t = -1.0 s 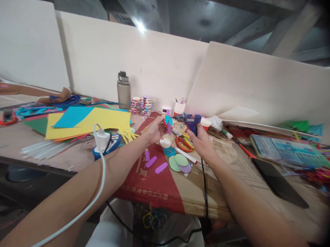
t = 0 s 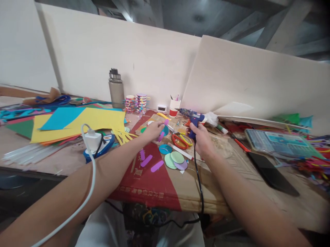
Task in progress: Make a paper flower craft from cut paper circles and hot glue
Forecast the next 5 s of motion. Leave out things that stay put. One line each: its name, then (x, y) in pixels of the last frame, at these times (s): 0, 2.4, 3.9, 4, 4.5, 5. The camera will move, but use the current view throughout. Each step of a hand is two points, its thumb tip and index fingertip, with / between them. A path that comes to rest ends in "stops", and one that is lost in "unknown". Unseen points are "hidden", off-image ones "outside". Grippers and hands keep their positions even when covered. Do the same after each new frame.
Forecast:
blue hot glue gun: (194, 119) hidden hidden hidden (174, 114) (175, 114)
long translucent glue stick: hidden hidden (97, 85) (189, 82) (214, 112) (216, 113)
right hand: (189, 123)/(191, 124) (60, 173)/(55, 170) (101, 88)/(85, 79) (189, 80)/(181, 78) (233, 110)/(231, 113) (234, 110)/(232, 113)

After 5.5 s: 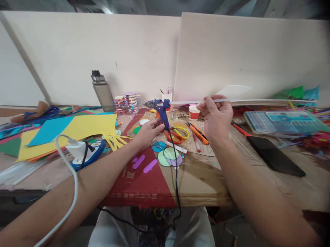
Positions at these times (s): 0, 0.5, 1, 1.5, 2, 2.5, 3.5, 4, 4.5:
blue hot glue gun: (161, 108) (162, 107) (164, 109) (182, 112) (189, 110) (181, 117) stops
teal paper circle with purple petals: hidden hidden hidden hidden (156, 131) (156, 131) (153, 124) (154, 119) (157, 118)
long translucent glue stick: (204, 102) (208, 106) (206, 108) (230, 124) (237, 119) (234, 112) (232, 114) (231, 121) (230, 118)
left hand: (167, 126)/(169, 121) (168, 127)/(169, 127) (170, 128)/(171, 128) (173, 131)/(172, 135) (153, 124)/(152, 126) (149, 132)/(145, 136) (152, 121)/(151, 123) (154, 121)/(153, 118) (160, 119)/(158, 120)
right hand: (209, 97)/(214, 98) (200, 101)/(200, 105) (187, 106)/(186, 110) (175, 116)/(173, 117) (183, 114)/(182, 115) (177, 121)/(176, 125) (176, 122)/(177, 128) (175, 124)/(175, 122) (176, 123)/(176, 120)

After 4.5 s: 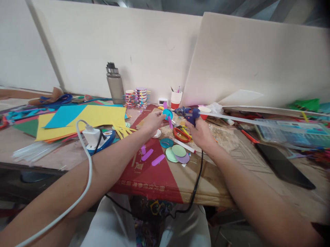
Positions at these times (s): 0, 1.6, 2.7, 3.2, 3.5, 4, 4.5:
teal paper circle with purple petals: (168, 115) hidden (162, 125) (163, 121) (164, 118) (167, 114) (172, 115)
long translucent glue stick: (243, 121) (236, 143) (239, 122) (235, 124) (237, 125) (246, 121) (250, 121)
left hand: (170, 115)/(169, 116) (191, 126)/(200, 123) (159, 119)/(157, 123) (157, 118)/(157, 120) (159, 114)/(159, 114) (169, 113)/(165, 114) (174, 113)/(167, 116)
right hand: (186, 121)/(186, 118) (187, 129)/(181, 129) (184, 124)/(184, 122) (184, 122)/(184, 121) (184, 121)/(185, 119) (187, 121)/(186, 117) (189, 120)/(189, 117)

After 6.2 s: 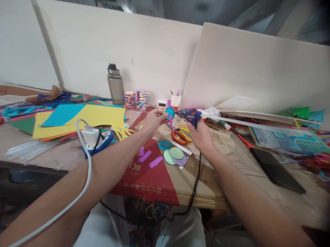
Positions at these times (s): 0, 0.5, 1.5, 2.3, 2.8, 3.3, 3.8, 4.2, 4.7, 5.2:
teal paper circle with purple petals: (170, 113) (168, 111) (170, 112) (168, 110) (168, 111) (167, 112) (167, 117) (168, 120) (169, 120) (166, 123)
long translucent glue stick: (247, 123) (246, 123) (248, 123) (247, 122) (249, 126) (251, 128) (252, 130) (252, 129) (252, 129) (249, 128)
left hand: (172, 114)/(164, 114) (169, 112)/(164, 112) (171, 112)/(165, 113) (169, 111)/(163, 111) (166, 111)/(164, 112) (166, 114)/(166, 113) (166, 115)/(168, 114) (171, 117)/(170, 116) (174, 121)/(172, 114) (168, 120)/(167, 119)

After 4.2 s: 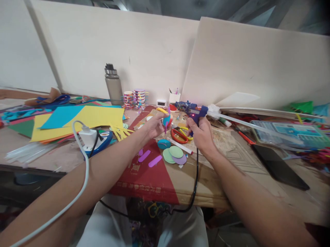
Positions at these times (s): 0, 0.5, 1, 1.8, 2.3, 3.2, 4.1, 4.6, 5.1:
blue hot glue gun: (195, 111) (195, 111) (193, 113) (188, 116) stops
long translucent glue stick: (252, 126) (251, 126) (249, 124) (242, 119) stops
right hand: (188, 117)/(189, 122) (188, 117)/(189, 122) (186, 119)/(186, 125) (184, 123)/(185, 119) (184, 124)/(185, 119) (184, 124)/(185, 122) (184, 122)/(184, 121) stops

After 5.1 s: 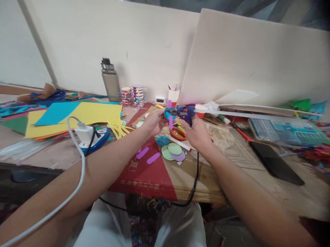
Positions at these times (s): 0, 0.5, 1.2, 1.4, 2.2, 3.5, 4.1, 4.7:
long translucent glue stick: (241, 114) (242, 115) (240, 109) (240, 109) (240, 110) (247, 118) (245, 117) (244, 114)
left hand: (167, 109)/(169, 112) (168, 110)/(171, 111) (166, 109)/(167, 111) (167, 110)/(170, 112) (168, 109)/(169, 111) (163, 104)/(165, 106) (168, 107)/(168, 111) (166, 107)/(168, 110)

